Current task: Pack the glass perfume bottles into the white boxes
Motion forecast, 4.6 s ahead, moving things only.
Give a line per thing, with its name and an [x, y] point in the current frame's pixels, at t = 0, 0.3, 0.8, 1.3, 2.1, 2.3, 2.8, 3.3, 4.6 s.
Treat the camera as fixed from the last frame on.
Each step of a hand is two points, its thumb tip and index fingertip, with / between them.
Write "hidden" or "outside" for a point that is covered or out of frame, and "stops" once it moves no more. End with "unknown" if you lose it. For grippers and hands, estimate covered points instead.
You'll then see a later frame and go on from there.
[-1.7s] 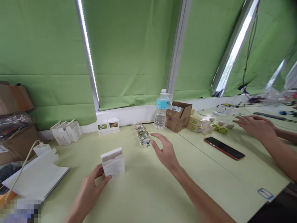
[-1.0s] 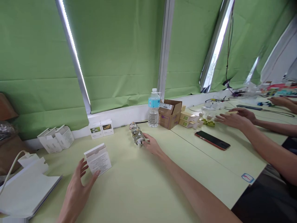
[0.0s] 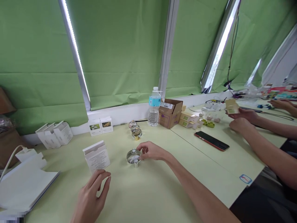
round glass perfume bottle with silver neck: [133, 156] [128, 163] [128, 163] [127, 163] [125, 164] [125, 164] [125, 164] [127, 163] [116, 169]
silver perfume cap: [136, 162] [133, 169] [133, 168] [133, 168] [133, 168] [133, 168] [133, 168] [133, 168] [122, 159]
left hand: [109, 181]/[111, 176] [116, 179]/[113, 170] [122, 171]/[119, 160] [123, 168]/[124, 162] [123, 168]/[123, 162] [123, 169]/[123, 163] [123, 169]/[123, 163] [102, 163]/[100, 157] [118, 173]/[116, 162]
right hand: [140, 160]/[137, 154] [136, 165]/[131, 158] [143, 159]/[141, 160] [128, 155]/[126, 153] [128, 156]/[126, 161] [128, 157]/[126, 163] [128, 156]/[126, 160] [127, 165]/[129, 161] [121, 169]/[118, 161]

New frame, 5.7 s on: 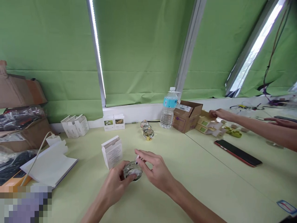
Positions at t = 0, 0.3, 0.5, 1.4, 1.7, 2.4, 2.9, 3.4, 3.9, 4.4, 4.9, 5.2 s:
white perfume box: [112, 152] [112, 152] [112, 152] [112, 153] [123, 155] [130, 159] [132, 162] [132, 161] [132, 161] [130, 159] stops
round glass perfume bottle with silver neck: [132, 172] [131, 170] [131, 169] [138, 158] [138, 156] [134, 161] [133, 164] [134, 163] [131, 164] [130, 161] [130, 159] [129, 157]
silver perfume cap: [138, 159] [138, 160] [136, 156] [146, 149] [153, 151] [148, 160] [138, 163] [138, 162] [134, 161] [131, 160] [129, 158] [129, 157]
left hand: [135, 174]/[134, 171] [136, 171]/[134, 169] [135, 170]/[134, 168] [109, 154]/[111, 148] [118, 163]/[124, 161] [125, 169]/[130, 164] [129, 171]/[132, 160] [129, 170]/[131, 160] [129, 171]/[133, 160] [125, 167]/[127, 156] [123, 165]/[123, 155] [123, 165]/[128, 156]
right hand: [139, 161]/[133, 152] [138, 163]/[132, 151] [137, 164]/[136, 148] [140, 158]/[144, 159] [143, 160]/[141, 152] [143, 165]/[138, 154] [139, 169]/[133, 160] [139, 169]/[133, 160] [138, 168]/[131, 163] [141, 165]/[133, 156] [144, 161]/[140, 155] [140, 166]/[134, 155]

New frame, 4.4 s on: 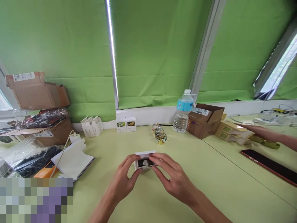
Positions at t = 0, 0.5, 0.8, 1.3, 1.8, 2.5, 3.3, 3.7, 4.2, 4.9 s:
white perfume box: [145, 161] [145, 161] [144, 161] [145, 163] [144, 163] [143, 163] [140, 164] [141, 164] [126, 144] [121, 127]
left hand: [139, 169]/[141, 158] [137, 167]/[137, 157] [138, 167]/[142, 159] [138, 162]/[136, 157] [137, 165]/[141, 157] [137, 165]/[141, 157] [138, 171]/[130, 149] [127, 154]/[131, 159] [109, 149]/[115, 154] [112, 148]/[119, 154]
right hand: [156, 169]/[149, 158] [159, 164]/[155, 158] [155, 170]/[149, 158] [154, 167]/[150, 151] [154, 165]/[147, 157] [155, 166]/[146, 157] [144, 183]/[139, 160] [147, 172]/[145, 162] [128, 148]/[130, 142] [123, 136]/[125, 135]

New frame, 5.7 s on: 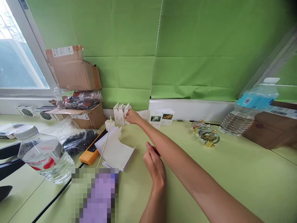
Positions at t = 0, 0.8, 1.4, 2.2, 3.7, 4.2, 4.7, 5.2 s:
white perfume box: [128, 114] [177, 143] [191, 158] [207, 158] [207, 158] [207, 158] [207, 158] [250, 206]
white folded cardboard insert: [116, 151] [116, 151] [116, 151] [116, 145] [231, 186] [231, 191] [239, 182] [265, 174]
right hand: [124, 118]/[125, 115] [175, 150]/[166, 149] [200, 191]/[202, 206] [202, 195]/[205, 208] [272, 191]/[241, 182] outside/[236, 178] [264, 184]/[234, 168] outside/[269, 170]

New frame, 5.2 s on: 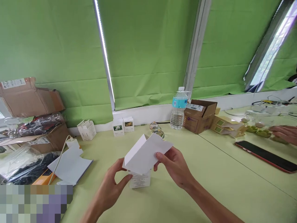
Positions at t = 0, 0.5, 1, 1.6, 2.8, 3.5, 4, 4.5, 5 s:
white perfume box: [140, 178] [142, 179] [142, 181] [143, 181] [140, 175] [117, 151] stops
white folded cardboard insert: [146, 154] [146, 157] [144, 161] [142, 163] [139, 167] [116, 146] stops
round glass perfume bottle with gold neck: [159, 134] [159, 134] [159, 134] [159, 134] [159, 134] [159, 135] [159, 144] [145, 165] [143, 167]
gold perfume cap: [159, 140] [159, 140] [159, 140] [159, 140] [159, 140] [159, 141] [158, 151] [147, 177] [147, 177]
left hand: [130, 174]/[131, 161] [131, 176]/[130, 165] [132, 179]/[134, 171] [132, 179]/[131, 166] [137, 182]/[136, 170] [117, 159]/[111, 152] [120, 166]/[120, 161] [137, 173]/[134, 163] [139, 172]/[138, 166]
right hand: [156, 154]/[152, 151] [153, 157]/[151, 149] [150, 165]/[148, 148] [150, 167]/[145, 151] [152, 169]/[146, 159] [161, 134]/[161, 131] [161, 147]/[160, 144] [150, 171]/[146, 163] [163, 163]/[160, 164]

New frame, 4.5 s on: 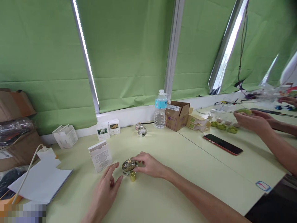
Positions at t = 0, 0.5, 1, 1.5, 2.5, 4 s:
round glass perfume bottle with gold neck: [129, 166] [128, 168] [126, 168] [125, 169] stops
right hand: [134, 171]/[130, 164] [147, 162]/[145, 162] [130, 157]/[128, 157] [126, 161]/[123, 163] [126, 162]/[124, 166] [127, 162]/[127, 170]

